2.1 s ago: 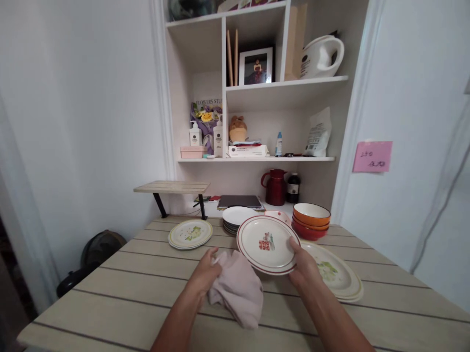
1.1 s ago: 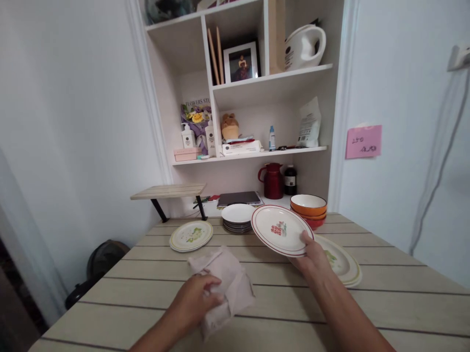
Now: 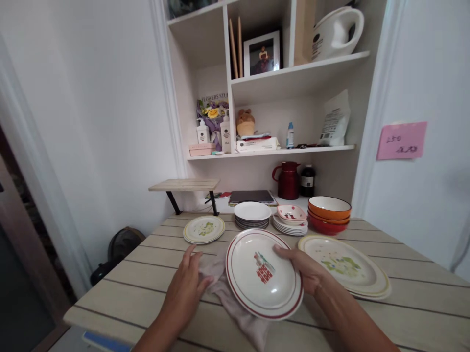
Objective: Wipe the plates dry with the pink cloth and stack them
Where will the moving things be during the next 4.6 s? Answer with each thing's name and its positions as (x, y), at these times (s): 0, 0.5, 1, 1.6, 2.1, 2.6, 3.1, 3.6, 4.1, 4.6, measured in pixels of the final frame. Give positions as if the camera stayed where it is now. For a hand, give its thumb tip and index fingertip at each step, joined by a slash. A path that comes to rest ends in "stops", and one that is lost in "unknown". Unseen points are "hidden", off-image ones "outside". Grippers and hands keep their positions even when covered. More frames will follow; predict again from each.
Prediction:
white plate with red rim and red design: (264, 274) (265, 282) (272, 253) (283, 235) (279, 236) (275, 241) (272, 243) (263, 254) (271, 246) (273, 238)
pink cloth: (228, 291) (221, 285) (235, 284) (231, 276) (232, 271) (234, 285) (230, 278) (230, 221) (251, 253) (252, 239)
left hand: (204, 277)/(205, 259) (186, 267)/(191, 257) outside/(251, 333) (216, 271)/(212, 275) (216, 279)/(227, 261) (228, 292)/(228, 260) (225, 303)/(235, 298) (225, 237)/(231, 228) (242, 282)/(253, 262) (243, 248)/(245, 245)
right hand: (270, 251)/(262, 255) (269, 263)/(262, 256) (278, 242)/(270, 237) (293, 240)/(289, 232) (289, 239)/(284, 232) (285, 241)/(281, 236) (283, 243)/(279, 238) (275, 246)/(272, 243) (281, 241)/(277, 237) (286, 236)/(288, 229)

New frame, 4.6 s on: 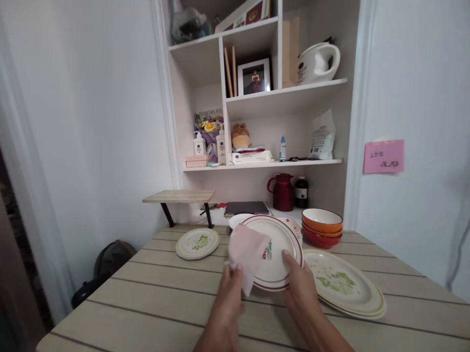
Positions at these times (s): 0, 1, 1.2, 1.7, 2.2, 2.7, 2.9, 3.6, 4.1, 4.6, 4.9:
white plate with red rim and red design: (267, 252) (260, 271) (264, 261) (268, 249) (268, 253) (267, 254) (264, 254) (260, 258) (250, 261) (261, 241) (264, 235)
pink cloth: (246, 253) (239, 255) (239, 252) (253, 259) (248, 258) (245, 258) (243, 257) (239, 265) (229, 257) (243, 240) (258, 255)
left hand: (237, 263)/(240, 260) (240, 252)/(237, 246) (239, 250)/(235, 244) (263, 267)/(256, 248) (234, 252)/(235, 244) (230, 252)/(219, 242) (234, 251)/(232, 252) (241, 252)/(239, 247) (239, 250)/(238, 248) (245, 230)/(243, 228) (259, 244)/(263, 241)
right hand: (279, 250)/(282, 243) (274, 249)/(273, 240) (280, 247)/(281, 240) (285, 244)/(289, 237) (283, 246)/(285, 238) (281, 247)/(285, 237) (280, 246)/(287, 235) (274, 246)/(277, 234) (260, 253)/(255, 244) (277, 232)/(277, 228) (281, 238)/(282, 235)

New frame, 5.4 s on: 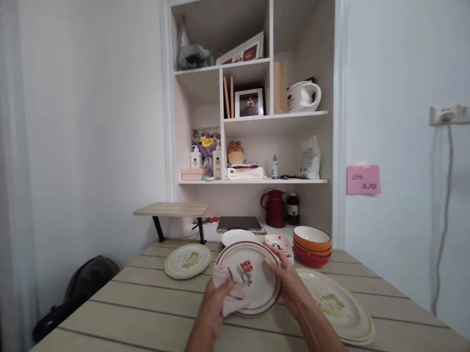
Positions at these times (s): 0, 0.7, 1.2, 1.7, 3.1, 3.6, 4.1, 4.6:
white plate with red rim and red design: (248, 278) (246, 266) (236, 263) (249, 276) (244, 265) (254, 277) (246, 280) (248, 265)
pink cloth: (230, 290) (232, 281) (222, 281) (228, 283) (235, 287) (235, 293) (224, 280) (235, 284)
left hand: (236, 276)/(234, 268) (238, 272)/(239, 265) (230, 271)/(226, 264) (235, 273)/(234, 267) (241, 276)/(241, 267) (241, 283)/(240, 273) (226, 270)/(223, 264) (240, 275)/(240, 267)
right hand: (266, 259)/(266, 244) (260, 261)/(261, 254) (261, 261)/(263, 248) (263, 261)/(260, 254) (258, 265)/(262, 254) (270, 267)/(265, 251) (258, 266)/(257, 262) (259, 266)/(256, 259)

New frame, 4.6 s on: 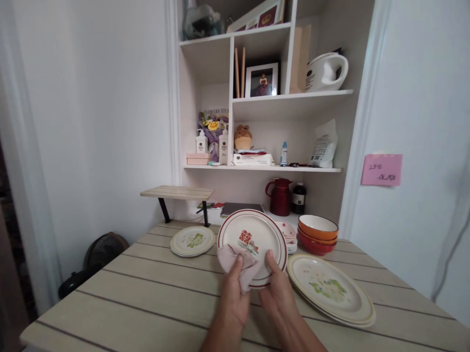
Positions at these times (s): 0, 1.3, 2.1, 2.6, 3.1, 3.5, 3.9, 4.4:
white plate with red rim and red design: (252, 247) (249, 251) (258, 272) (253, 257) (246, 256) (258, 278) (259, 278) (252, 274)
pink cloth: (238, 264) (235, 265) (233, 269) (236, 265) (225, 259) (232, 269) (235, 265) (229, 262)
left hand: (243, 256)/(243, 249) (242, 258)/(243, 252) (238, 266)/(237, 256) (241, 259)/(244, 254) (231, 254)/(228, 245) (239, 267)/(241, 253) (240, 263)/(241, 255) (233, 256)/(236, 253)
right hand: (263, 249)/(260, 243) (264, 249)/(270, 240) (269, 250)/(267, 238) (271, 248)/(277, 240) (262, 255)/(263, 238) (272, 257)/(269, 237) (271, 254)/(268, 239) (266, 253)/(266, 241)

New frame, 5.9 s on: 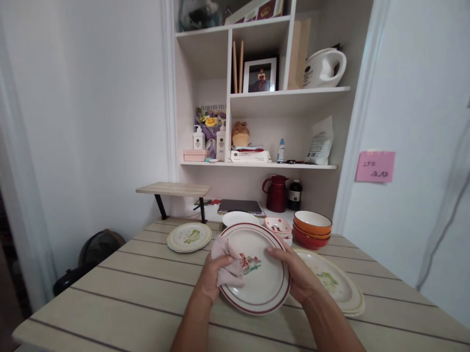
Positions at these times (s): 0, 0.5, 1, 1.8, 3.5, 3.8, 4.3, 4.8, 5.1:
white plate with red rim and red design: (253, 268) (248, 267) (251, 250) (255, 268) (255, 258) (252, 259) (251, 255) stops
left hand: (233, 259)/(232, 249) (230, 250)/(232, 248) (243, 257)/(244, 251) (236, 262)/(236, 249) unknown
right hand: (267, 250)/(263, 233) (262, 247)/(260, 234) (268, 244)/(273, 235) (266, 248)/(261, 235) (264, 248)/(257, 247) (262, 249)/(256, 245) (261, 247)/(257, 240) (263, 246)/(259, 237) (261, 245)/(264, 237)

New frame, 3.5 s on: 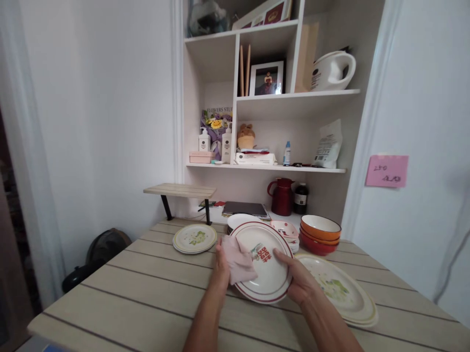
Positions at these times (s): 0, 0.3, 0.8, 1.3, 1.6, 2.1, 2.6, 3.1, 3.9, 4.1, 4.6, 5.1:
white plate with red rim and red design: (261, 261) (259, 262) (258, 258) (258, 259) (255, 258) (245, 246) (260, 268) (257, 250) (263, 262) (269, 271) (266, 275) (258, 269)
pink cloth: hidden (237, 262) (236, 258) (233, 264) (232, 260) (227, 259) (232, 264) (240, 266) (240, 263) (244, 267) (240, 265) (233, 259)
right hand: (270, 251)/(263, 250) (268, 252)/(262, 248) (268, 250)/(263, 243) (271, 249)/(266, 240) (268, 248)/(270, 240) (262, 248)/(260, 240) (272, 252)/(267, 239) (269, 249)/(276, 241) (258, 257)/(249, 247) (260, 255)/(253, 247) (278, 251)/(270, 240) (274, 249)/(273, 242)

